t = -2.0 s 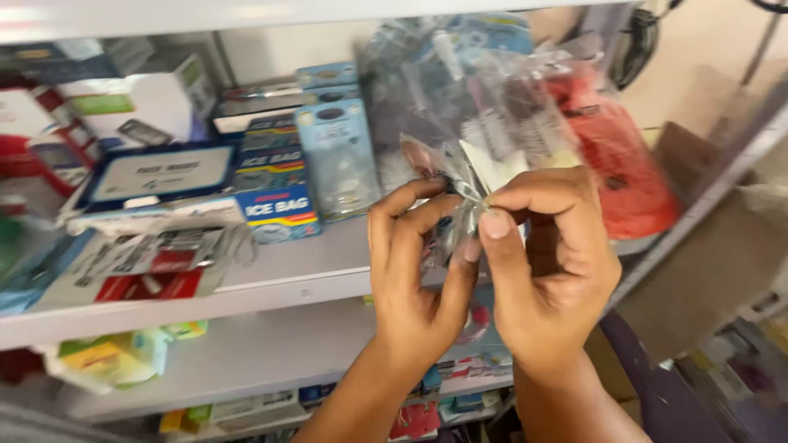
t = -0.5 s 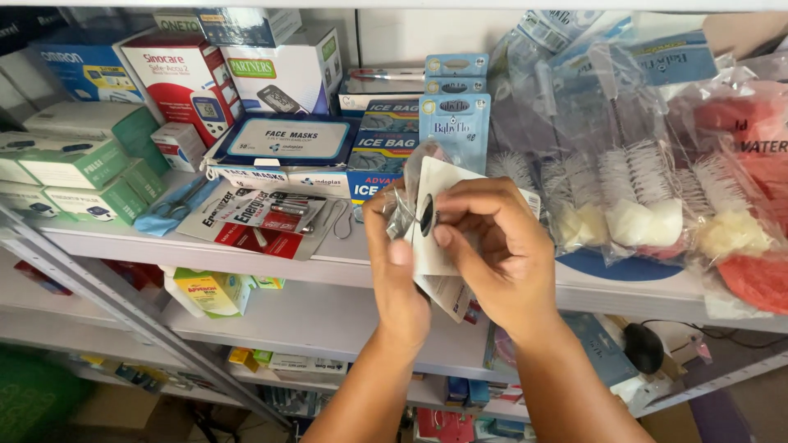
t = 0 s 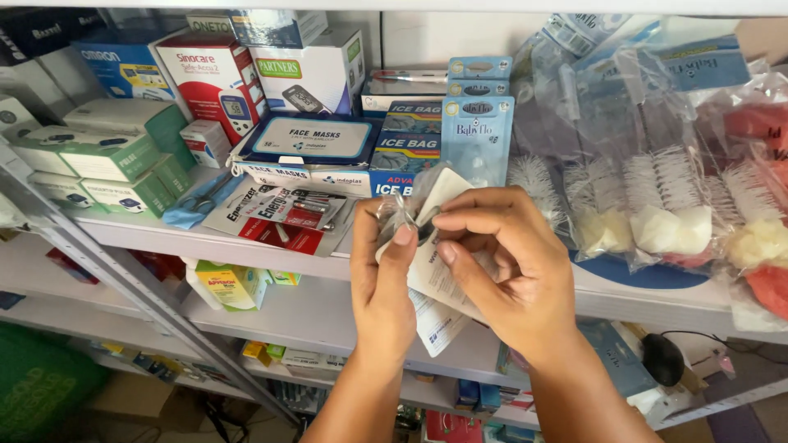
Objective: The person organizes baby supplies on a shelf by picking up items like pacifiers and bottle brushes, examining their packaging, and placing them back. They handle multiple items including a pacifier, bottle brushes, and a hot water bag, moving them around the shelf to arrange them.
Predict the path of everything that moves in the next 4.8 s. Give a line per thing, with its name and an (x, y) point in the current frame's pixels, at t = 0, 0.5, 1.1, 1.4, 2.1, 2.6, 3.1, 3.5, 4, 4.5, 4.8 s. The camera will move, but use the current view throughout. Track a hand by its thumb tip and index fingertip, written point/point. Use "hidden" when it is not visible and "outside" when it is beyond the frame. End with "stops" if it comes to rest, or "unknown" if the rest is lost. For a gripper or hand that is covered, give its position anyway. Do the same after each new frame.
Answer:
pink pacifier in clear bag: (399, 215) (426, 239) (467, 253) (517, 258) (485, 263) (502, 256) (517, 251) (537, 243) (504, 231) (489, 212) (472, 229)
teal pacifier blister pack: (428, 252) (447, 300) (486, 274) (539, 290) (522, 305) (532, 311) (542, 315) (550, 323) (543, 312) (519, 319) (499, 321)
green pacifier with chain holder pack: (453, 256) (471, 312) (502, 281) (558, 302) (544, 318) (557, 331) (571, 335) (575, 344) (569, 349) (533, 352) (514, 354)
small metal wire hook: (409, 221) (449, 226) (536, 196) (587, 177) (531, 203) (550, 216) (559, 232) (567, 243) (577, 239) (536, 242) (518, 245)
left hand: (404, 232)/(402, 205) (434, 253)/(437, 233) (499, 289)/(464, 223) (529, 334)/(513, 258) (505, 274)/(494, 220) (513, 258)/(515, 233) (528, 246)/(530, 225) (549, 244)/(541, 230) (490, 226)/(506, 200) (474, 223)/(483, 198) (448, 238)/(452, 214)
right hand: (446, 251)/(445, 224) (459, 252)/(461, 244) (530, 222)/(526, 211) (585, 212)/(571, 196) (540, 230)/(525, 224) (557, 240)/(555, 248) (567, 253)/(562, 259) (572, 261)/(567, 263) (587, 256)/(568, 252) (548, 257)/(535, 258) (529, 260)/(517, 260)

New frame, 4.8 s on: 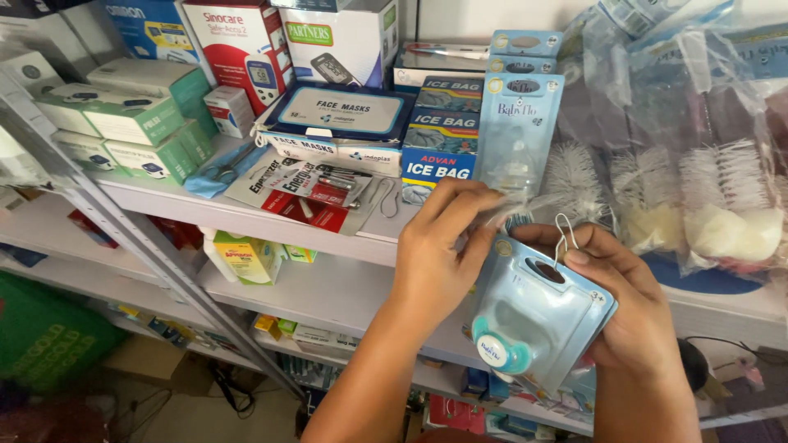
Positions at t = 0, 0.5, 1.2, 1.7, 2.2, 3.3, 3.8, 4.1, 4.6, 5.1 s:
pink pacifier in clear bag: (512, 215) (473, 170) (446, 123) (463, 127) (456, 119) stops
teal pacifier blister pack: (537, 315) (508, 278) (489, 242) (516, 253) (524, 294) (531, 342) (547, 338) (544, 328) (575, 341) (567, 325)
green pacifier with chain holder pack: (552, 351) (515, 334) (462, 311) (481, 316) (526, 342) (548, 355) (570, 352) (559, 347) (551, 365) (542, 385)
small metal wire hook: (564, 236) (545, 180) (530, 149) (553, 158) (559, 206) (566, 268) (582, 278) (591, 282) (620, 277) hidden
left hand: (491, 223)/(500, 198) (433, 190)/(445, 168) (425, 134)/(443, 103) (422, 174)/(447, 117) (504, 241)/(505, 197) (559, 289)/(556, 282) (568, 277)/(562, 271) (563, 279)/(547, 270) (547, 285)/(544, 265) (537, 262)/(540, 246)
right hand: (576, 253)/(562, 252) (555, 207)/(540, 200) (534, 160)/(476, 136) (559, 170)/(510, 151) (566, 226)/(550, 226) (577, 264)/(570, 281) (598, 264)/(588, 277) (626, 262)/(610, 277) (660, 256)/(637, 270) (612, 275)/(607, 272)

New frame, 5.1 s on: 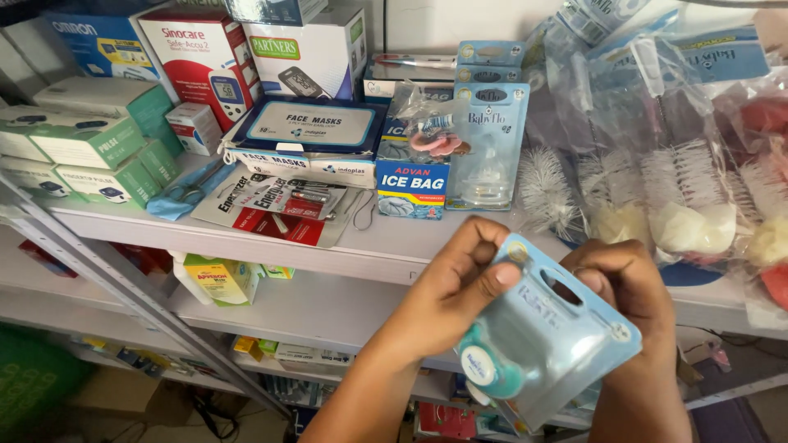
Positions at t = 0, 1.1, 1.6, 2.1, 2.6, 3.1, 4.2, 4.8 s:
teal pacifier blister pack: (544, 332) (463, 231) (491, 205) (573, 169) (491, 187) (488, 190) (462, 214) (371, 212)
green pacifier with chain holder pack: (523, 396) (459, 308) (466, 301) (452, 258) (494, 305) (499, 286) (424, 295) (315, 333)
left hand: (510, 271)/(513, 253) (396, 205)/(386, 206) (445, 273)/(405, 170) (414, 235)/(424, 192) (491, 275)/(474, 216) (465, 233)/(473, 208) (426, 247)/(410, 209) (289, 252)/(271, 267)
right hand: (584, 279)/(579, 275) (554, 282)/(523, 284) (545, 246)/(536, 246) (593, 242)/(599, 229) (528, 275)/(539, 257) (582, 267)/(591, 258) (511, 253)/(535, 237) (399, 238)/(402, 219)

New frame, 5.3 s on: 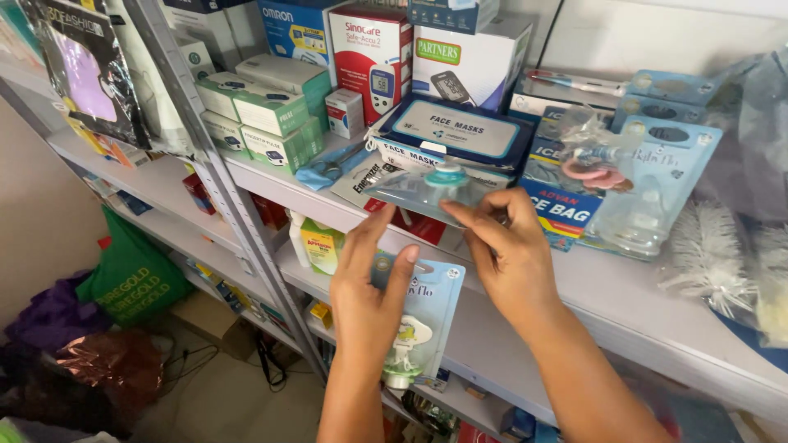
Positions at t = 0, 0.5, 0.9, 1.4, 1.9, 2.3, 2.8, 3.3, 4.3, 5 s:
green pacifier with chain holder pack: (416, 322) (421, 307) (445, 299) (555, 317) (775, 310) (779, 290) (773, 270) (784, 250) outside outside
left hand: (415, 249)/(388, 206) (437, 240)/(416, 199) (427, 230)/(422, 232) (518, 229)/(500, 197) (698, 333)/(677, 273) (707, 364)/(690, 285) (669, 326)/(653, 275) (727, 365)/(716, 292) (781, 417)/(697, 277) (782, 411)/outside
right hand: (466, 233)/(446, 205) (467, 227)/(463, 199) (500, 256)/(497, 234) (594, 341)/(589, 342) outside outside outside outside outside outside/(754, 321)

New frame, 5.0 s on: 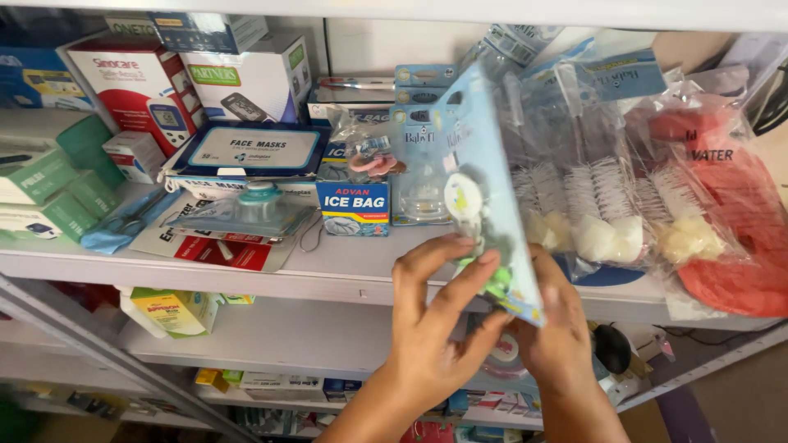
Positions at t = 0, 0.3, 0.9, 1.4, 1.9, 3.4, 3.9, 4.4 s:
green pacifier with chain holder pack: (486, 197) (466, 194) (410, 176) (335, 196) (254, 163) stops
small metal wire hook: hidden hidden hidden hidden hidden hidden (280, 253) (307, 249)
left hand: (509, 310)/(490, 258) (502, 309)/(474, 253) (327, 297)/(304, 272) (300, 316)/(207, 276) (223, 243)/(131, 210) (267, 266)/(262, 243) (279, 280)/(280, 256) (311, 270)/(305, 250)
right hand: (554, 281)/(504, 245) (521, 293)/(509, 284) (480, 258)/(450, 254) (397, 236)/(374, 235) (256, 198)/(286, 139) (307, 257)/(300, 245) (311, 259)/(295, 240) (343, 259)/(326, 240)

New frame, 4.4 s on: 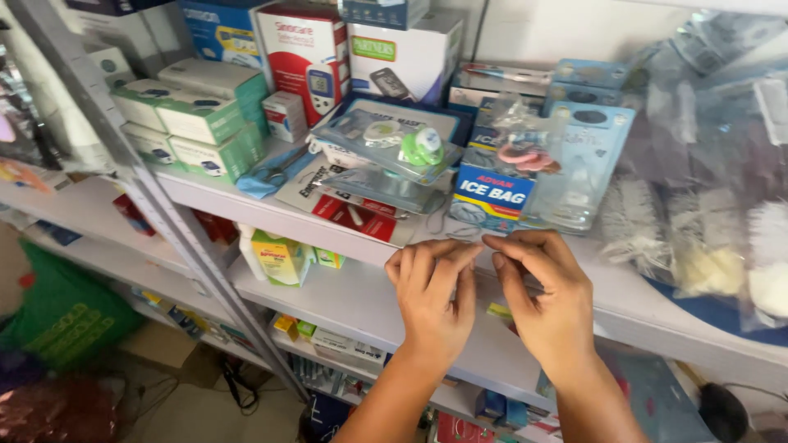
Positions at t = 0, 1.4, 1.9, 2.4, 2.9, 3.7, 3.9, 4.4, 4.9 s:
small metal wire hook: (484, 244) outside outside outside outside outside hidden hidden hidden
bagged bottle brush with white sponge tip: (776, 197) (776, 197) (776, 197) (776, 197) (776, 197) (776, 197) (776, 197) outside outside
left hand: (466, 263)/(475, 244) outside outside outside outside outside outside outside outside
right hand: (502, 260)/(493, 238) outside outside outside outside outside outside outside outside

